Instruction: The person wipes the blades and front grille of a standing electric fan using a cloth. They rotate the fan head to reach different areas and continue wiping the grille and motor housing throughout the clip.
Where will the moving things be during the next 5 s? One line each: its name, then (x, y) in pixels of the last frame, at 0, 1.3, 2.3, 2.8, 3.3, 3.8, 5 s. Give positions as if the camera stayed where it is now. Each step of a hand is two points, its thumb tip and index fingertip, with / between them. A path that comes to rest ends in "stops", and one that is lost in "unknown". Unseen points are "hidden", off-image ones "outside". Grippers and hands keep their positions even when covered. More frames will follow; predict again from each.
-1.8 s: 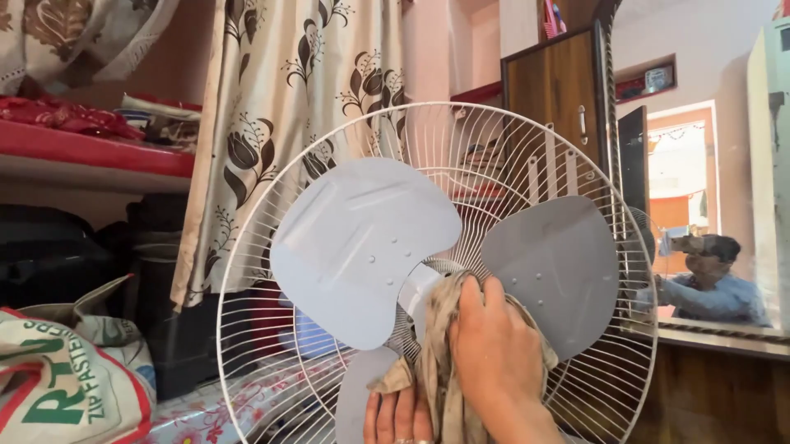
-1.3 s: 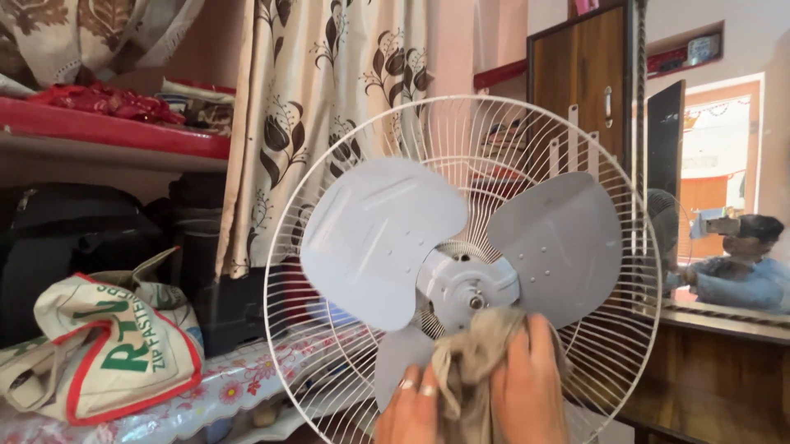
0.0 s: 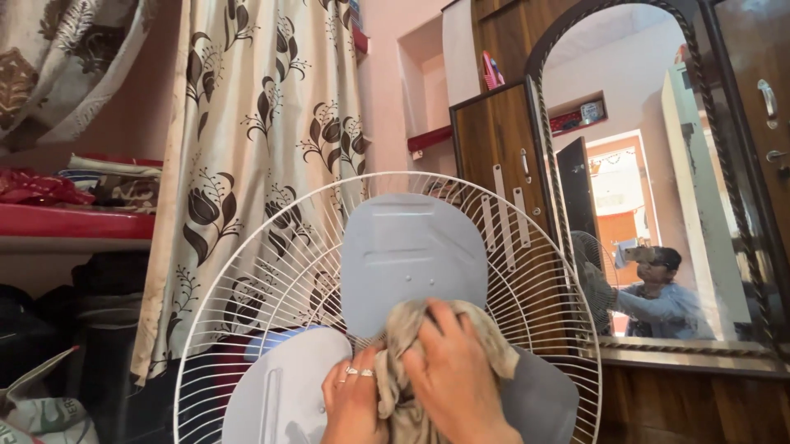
beige cleaning cloth: (420, 352) (415, 410) (432, 434) (417, 392) (416, 398) stops
grey three-blade fan rotor: (413, 360) (413, 381) (424, 393) (424, 370) (426, 371) (433, 373) (425, 372)
left hand: (380, 398)/(379, 346) (383, 393)/(379, 348) (347, 417)/(348, 361) (387, 347)/(398, 313) (385, 357)/(397, 318) (381, 374)/(416, 335) (380, 406)/(402, 372)
right hand: (413, 349)/(411, 323) (445, 369)/(448, 347) (443, 388)/(465, 352) (403, 385)/(431, 327) (408, 391)/(443, 341) (414, 391)/(443, 347) (429, 399)/(433, 383)

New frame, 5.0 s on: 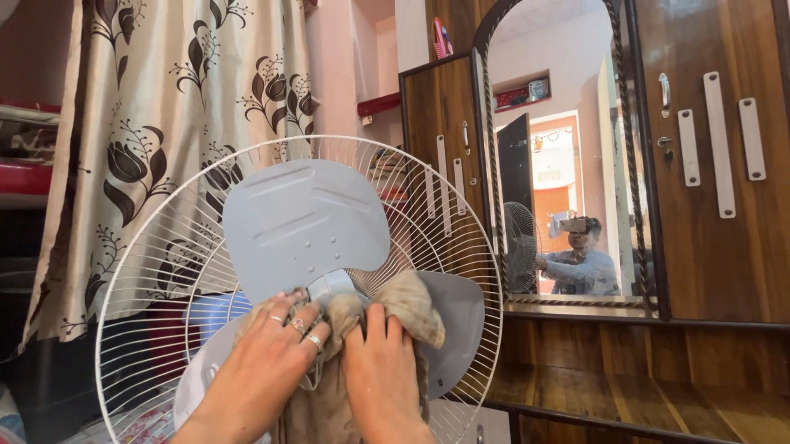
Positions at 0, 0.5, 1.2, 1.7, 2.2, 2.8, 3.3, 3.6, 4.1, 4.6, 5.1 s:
beige cleaning cloth: (339, 352) (344, 352) (370, 380) (348, 415) outside outside outside (344, 432) (322, 419) (278, 318) (298, 282)
left hand: (301, 354)/(324, 323) (306, 361)/(326, 329) (325, 397)/(327, 362) (320, 443)/(309, 432) outside outside outside outside outside/(229, 422) (216, 248)/(216, 225) (269, 221)/(262, 179)
right hand: (352, 348)/(357, 333) (358, 359)/(360, 341) (360, 398)/(364, 355) (335, 443)/(330, 400) outside outside/(366, 392) outside/(384, 379) outside/(384, 375) (355, 402)/(404, 340) (308, 277)/(346, 214) (297, 289)/(307, 232)

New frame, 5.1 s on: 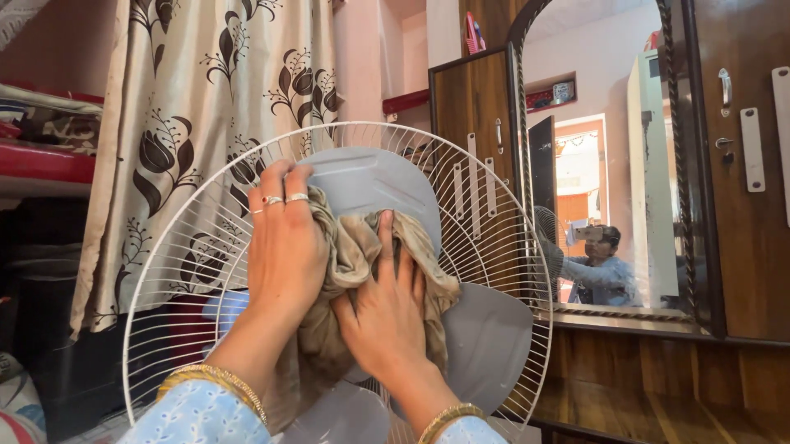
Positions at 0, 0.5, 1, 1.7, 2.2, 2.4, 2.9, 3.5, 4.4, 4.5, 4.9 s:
beige cleaning cloth: (339, 284) (333, 299) (310, 296) (311, 299) (299, 312) (294, 325) (303, 346) (302, 323) (314, 299) (310, 307) (310, 310)
left hand: (310, 217)/(305, 172) (277, 221)/(261, 163) (268, 205)/(239, 172) (310, 243)/(312, 186) (283, 252)/(256, 180) (263, 285)/(219, 219) (269, 379)/(264, 330) (284, 325)/(288, 255) (305, 259)/(296, 181) (294, 261)/(269, 193) (271, 284)/(202, 241)
right hand: (337, 291)/(349, 230) (368, 277)/(391, 252) (367, 276)/(388, 254) (324, 305)/(330, 287) (325, 297)/(334, 275) (326, 298)/(335, 276) (324, 307)/(328, 286) (322, 323)/(324, 299) (336, 294)/(346, 276) (337, 292)/(349, 270) (341, 291)/(353, 272)

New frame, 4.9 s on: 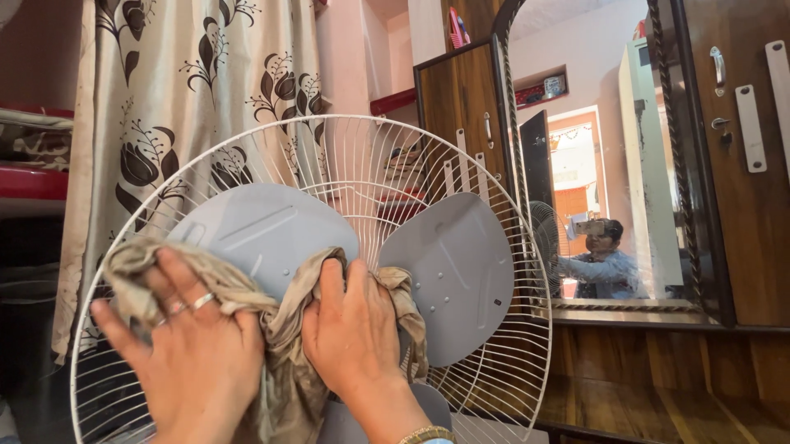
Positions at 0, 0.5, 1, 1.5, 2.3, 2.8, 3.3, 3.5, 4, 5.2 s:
beige cleaning cloth: (281, 327) (274, 361) (318, 336) (303, 316) (344, 275) (338, 274) (332, 266) (330, 277) (331, 281) (320, 296)
left hand: (240, 300)/(156, 255) (224, 365)/(123, 329) (276, 333)/(258, 324) (252, 246)/(249, 201) (360, 171)/(363, 198) (350, 181)/(289, 181) (333, 153)/(325, 138) (325, 162)/(301, 161) (305, 196)/(287, 214) (292, 225)/(268, 221)
right hand: (315, 304)/(328, 282) (315, 305)/(329, 283) (350, 303)/(376, 260) (358, 293)/(385, 269) (388, 305)/(409, 274) (387, 308)/(399, 270) (378, 302)/(393, 270) (377, 302)/(394, 268) (377, 293)/(397, 268) (384, 303)/(397, 270)

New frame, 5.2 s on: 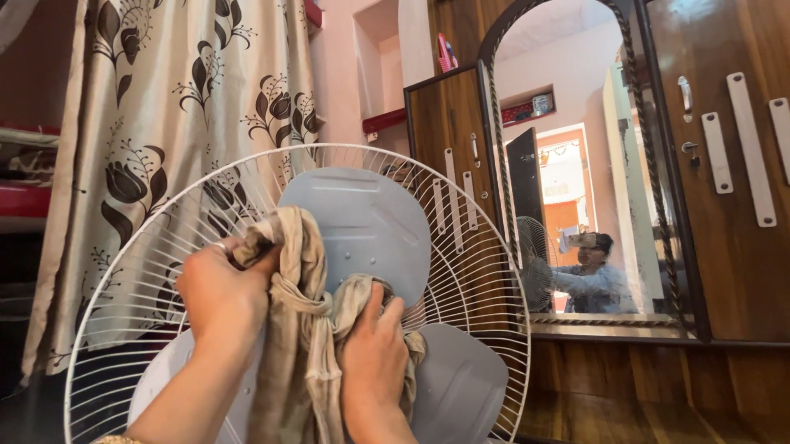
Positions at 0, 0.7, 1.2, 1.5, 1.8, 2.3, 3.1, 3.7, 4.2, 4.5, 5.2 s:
beige cleaning cloth: (306, 314) (310, 340) (323, 334) (322, 335) (294, 305) (319, 303) (355, 294) (349, 335) (322, 271) (325, 252) (331, 285)
grey three-blade fan rotor: (346, 339) (352, 336) (347, 334) (348, 334) (355, 334) (350, 339) (345, 353) (347, 342) (339, 374) (344, 356) (344, 357)
left hand: (280, 247)/(257, 243) (283, 288)/(326, 307) (317, 296)/(315, 274) (305, 301)/(304, 289) (262, 188)/(261, 173) (323, 208)/(342, 163) (361, 278)/(348, 211) (362, 308)/(371, 279) (307, 220)/(241, 161) (296, 239)/(290, 172) (305, 240)/(260, 234)
right hand: (368, 320)/(381, 288) (369, 320)/(380, 290) (373, 324)/(383, 290) (369, 317)/(379, 287) (347, 320)/(368, 294) (343, 328)/(360, 299) (337, 343)/(373, 287) (350, 338)/(373, 304) (321, 262)/(345, 232) (308, 280)/(350, 235) (328, 278)/(400, 250)

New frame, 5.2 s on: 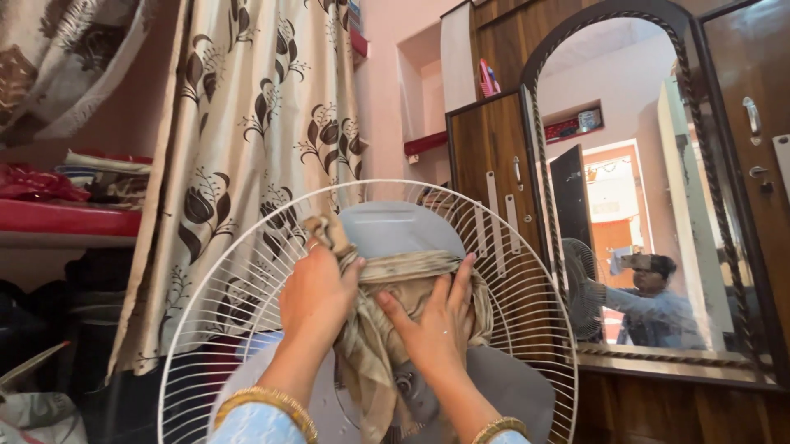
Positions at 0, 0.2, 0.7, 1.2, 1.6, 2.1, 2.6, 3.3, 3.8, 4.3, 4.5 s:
beige cleaning cloth: (383, 302) (363, 312) (331, 374) (390, 316) (367, 351) (365, 400) (357, 416) (299, 345) (316, 354) (328, 389) (339, 427)
grey three-blade fan rotor: (395, 370) (397, 371) (400, 370) (388, 365) (387, 363) (398, 366) (395, 362) (382, 357) (374, 353) (391, 360) (388, 364)
left hand: (362, 262)/(322, 256) (343, 272)/(312, 280) (307, 329)/(228, 285) (385, 284)/(422, 223) (370, 324)/(390, 283) (311, 437)/(338, 396) outside/(322, 431) (297, 338)/(284, 284) (319, 387)/(317, 322) (313, 440)/(317, 414) outside/(312, 443)
right hand: (380, 296)/(445, 271) (373, 304)/(422, 268) (367, 355)/(360, 319) (380, 371)/(385, 331) (367, 395)/(364, 374) outside/(343, 435) outside (305, 352)/(324, 292) (367, 344)/(389, 306) (391, 340)/(405, 300) (390, 344)/(403, 301)

